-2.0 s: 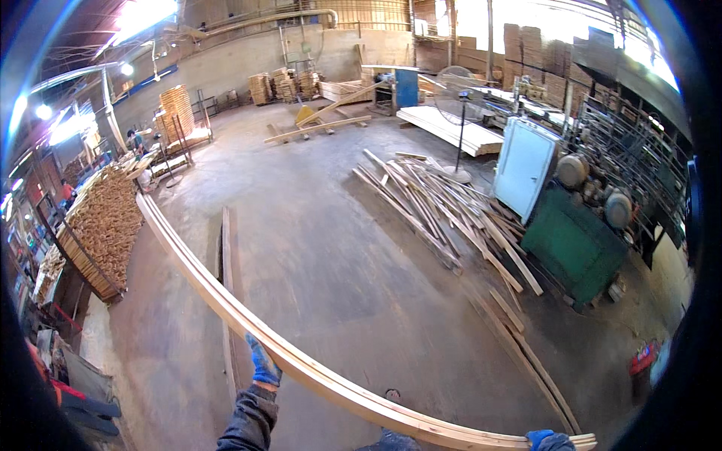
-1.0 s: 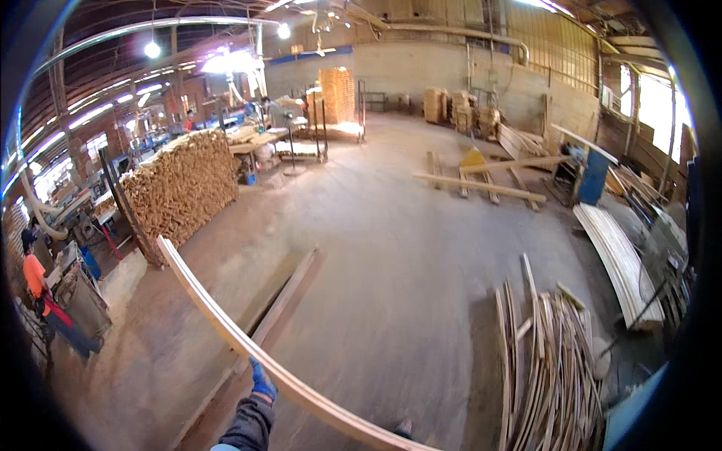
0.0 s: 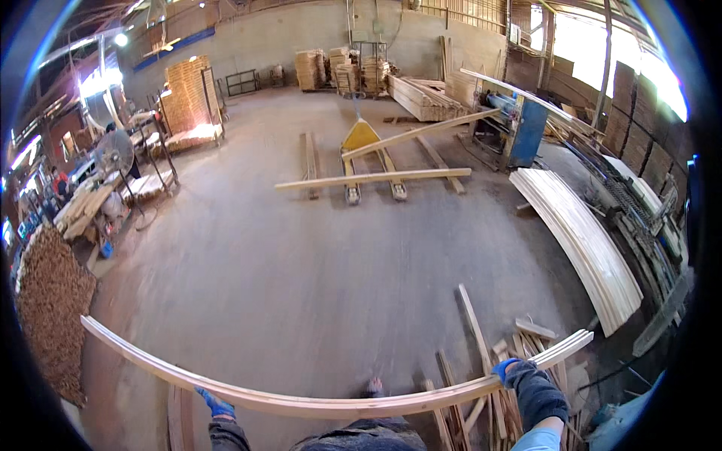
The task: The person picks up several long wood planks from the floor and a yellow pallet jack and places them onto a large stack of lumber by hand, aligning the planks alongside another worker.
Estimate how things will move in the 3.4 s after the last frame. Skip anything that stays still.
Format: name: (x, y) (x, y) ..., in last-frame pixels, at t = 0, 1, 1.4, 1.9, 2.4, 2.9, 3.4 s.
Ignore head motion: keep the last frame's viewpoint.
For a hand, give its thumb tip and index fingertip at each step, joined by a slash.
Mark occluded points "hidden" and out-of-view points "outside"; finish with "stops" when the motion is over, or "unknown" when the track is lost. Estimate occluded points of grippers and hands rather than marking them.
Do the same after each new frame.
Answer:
bundle of long wood planks: (344, 408) (400, 191) (395, 182) (387, 193) (389, 193) (400, 191) (400, 191)
left hand: (188, 390)/(198, 379) (308, 202)/(308, 210) (325, 191)/(326, 196) (331, 203)/(332, 208) (335, 204)/(339, 208) (346, 196)/(347, 196) (380, 163)/(380, 167)
right hand: (490, 379)/(487, 371) (477, 198)/(476, 200) (453, 189)/(454, 191) (436, 197)/(436, 199) (433, 199)/(432, 201) (432, 193)/(433, 189) (392, 234)/(387, 241)

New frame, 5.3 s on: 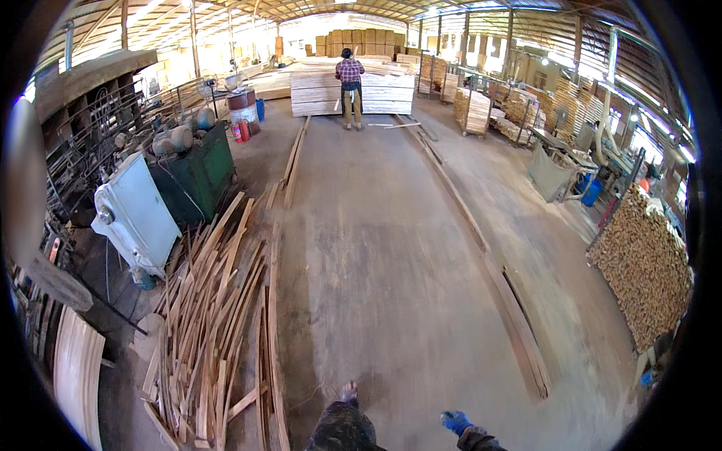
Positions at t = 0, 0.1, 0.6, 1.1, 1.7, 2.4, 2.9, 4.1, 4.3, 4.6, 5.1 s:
short wood offcut: hidden hidden (388, 126) (388, 126) (388, 126) (388, 126) (388, 126) (387, 132) (389, 125) (389, 96) (384, 71)
longer wood offcut: (395, 125) (395, 125) (395, 125) (395, 125) (395, 125) (395, 125) (395, 125) (394, 138) (394, 130) (393, 100) (387, 75)
left hand: outside (296, 437)/(296, 438) (319, 243)/(318, 246) (357, 230)/(356, 234) (365, 152)/(368, 156) (376, 109)/(377, 111) (387, 119)/(384, 121) (389, 119)/(386, 120) (390, 120)/(387, 122) (388, 115)/(385, 117) (372, 85)/(369, 85)
right hand: (443, 421)/(442, 418) (458, 401)/(460, 397) (441, 334)/(443, 340) (444, 211)/(447, 215) (433, 176)/(435, 182) (426, 132)/(428, 134) (414, 125)/(415, 125) (393, 140)/(394, 140) (396, 133)/(398, 133) (399, 103)/(400, 104) (392, 79)/(393, 78)

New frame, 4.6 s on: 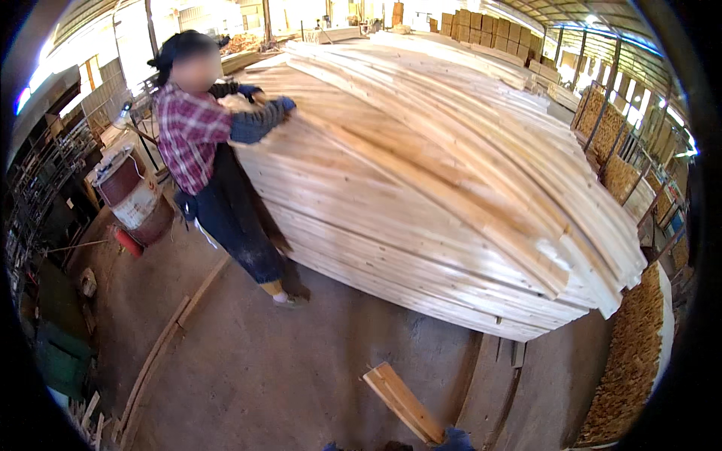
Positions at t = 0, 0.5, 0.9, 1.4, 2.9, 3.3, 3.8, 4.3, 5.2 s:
short wood offcut: (408, 406) (487, 257) (451, 151) (366, 114) (367, 139) stops
longer wood offcut: (415, 422) (490, 300) (467, 198) (390, 149) (322, 139) (319, 137) (317, 139) (343, 137) (433, 201)
long finger-jointed plank: (395, 169) (395, 169) (395, 169) (395, 169) (282, 123) (280, 124) (281, 124) (289, 130) (315, 148)
left hand: (352, 450)/(344, 439) (360, 302)/(352, 283) (376, 177)/(373, 149) (344, 133)/(340, 117) (281, 112)/(282, 106) (281, 112)/(282, 107) (281, 112)/(282, 107) (278, 115)/(283, 109) (281, 129)/(294, 117)
right hand: (433, 438)/(442, 427) (503, 338)/(520, 321) (492, 233)/(509, 214) (396, 153)/(407, 143) (331, 147)/(342, 134) (328, 145)/(336, 130) (327, 146)/(336, 132) (323, 146)/(334, 132) (421, 209)/(449, 186)

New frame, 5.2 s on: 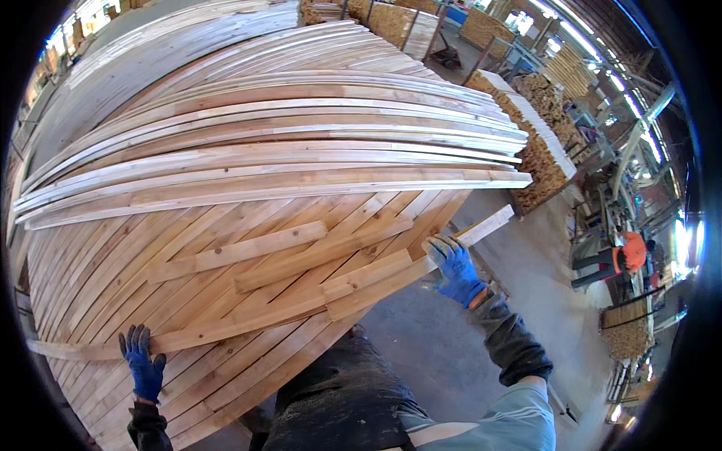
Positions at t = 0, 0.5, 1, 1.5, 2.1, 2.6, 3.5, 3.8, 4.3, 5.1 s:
longer wood offcut: (420, 267) (445, 260) (393, 217) (395, 214) (364, 221) (337, 204) (338, 206) (338, 206) (338, 206) (325, 208)
brownish wood offcut: (325, 254) (325, 254) (325, 254) (325, 254) (325, 254) (325, 254) (336, 236) (405, 238) (433, 244) (342, 235)
long finger-jointed plank: (214, 329) (201, 328) (213, 325) (219, 325) (200, 333) (210, 333) (221, 325) (260, 313) (330, 295) (238, 339)
left hand: (160, 358)/(146, 331) (155, 357)/(140, 331) (154, 356)/(140, 330) (149, 357)/(139, 332) (161, 355)/(143, 328) (163, 357)/(144, 330) (154, 362)/(130, 328) (187, 368)/(156, 333) (292, 332)/(270, 300) (301, 324)/(277, 301)
right hand: (420, 283)/(425, 246) (457, 264)/(453, 243) (360, 234)/(359, 213) (363, 285)/(350, 271) (381, 232)/(375, 209) (349, 212)/(344, 194) (341, 245)/(336, 228) (436, 237)/(430, 220) (461, 245)/(456, 224) (367, 223)/(364, 203)

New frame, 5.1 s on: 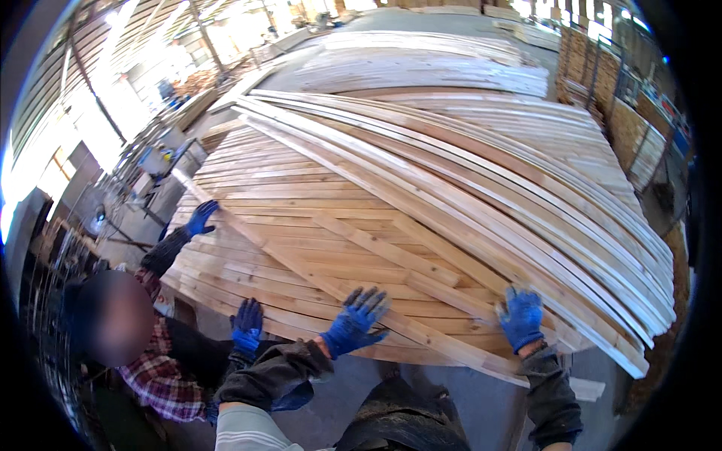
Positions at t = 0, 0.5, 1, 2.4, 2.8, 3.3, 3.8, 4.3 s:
longer wood offcut: (485, 276) (484, 257) (496, 267) (497, 271) (504, 237) (522, 312) (532, 372) (518, 367)
long finger-jointed plank: (338, 290) (309, 279) (312, 288) (400, 328) stops
left hand: (386, 330)/(388, 301) (399, 326)/(402, 297) (397, 332)/(398, 303) (382, 176)/(387, 169) (424, 143)/(418, 118) (444, 263)/(448, 234) (443, 363)/(456, 327) (436, 353)/(446, 327)
right hand: (499, 309)/(509, 291) (514, 302)/(523, 279) (515, 292)/(517, 285) (530, 329)/(553, 307) (542, 306)/(565, 275) (564, 360)/(579, 327) (562, 401)/(570, 375) (555, 397)/(561, 372)

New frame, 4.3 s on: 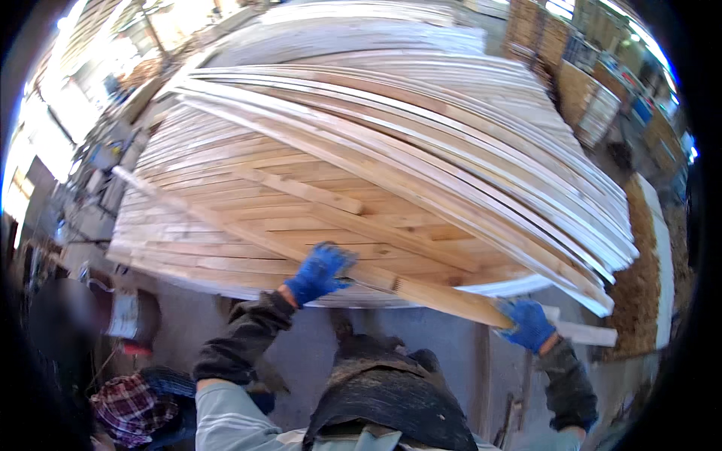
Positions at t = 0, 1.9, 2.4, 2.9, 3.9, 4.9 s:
short wood offcut: (299, 189) (309, 191) (289, 181) (248, 222) (241, 224) (263, 235)
longer wood offcut: (451, 300) (468, 252) (456, 241) stops
long finger-jointed plank: (293, 250) (293, 250) (293, 250) (293, 250) (293, 250) (218, 199)
left hand: (356, 284)/(361, 257) (305, 202)/(314, 182) (288, 187)/(294, 176) (258, 235)/(260, 208) (206, 217)/(207, 199) (210, 230)/(214, 196)
right hand: (499, 331)/(500, 303) (465, 257)/(469, 241) (396, 239)/(400, 205) (327, 263)/(319, 237) (312, 270)/(308, 250) (328, 264)/(332, 244)

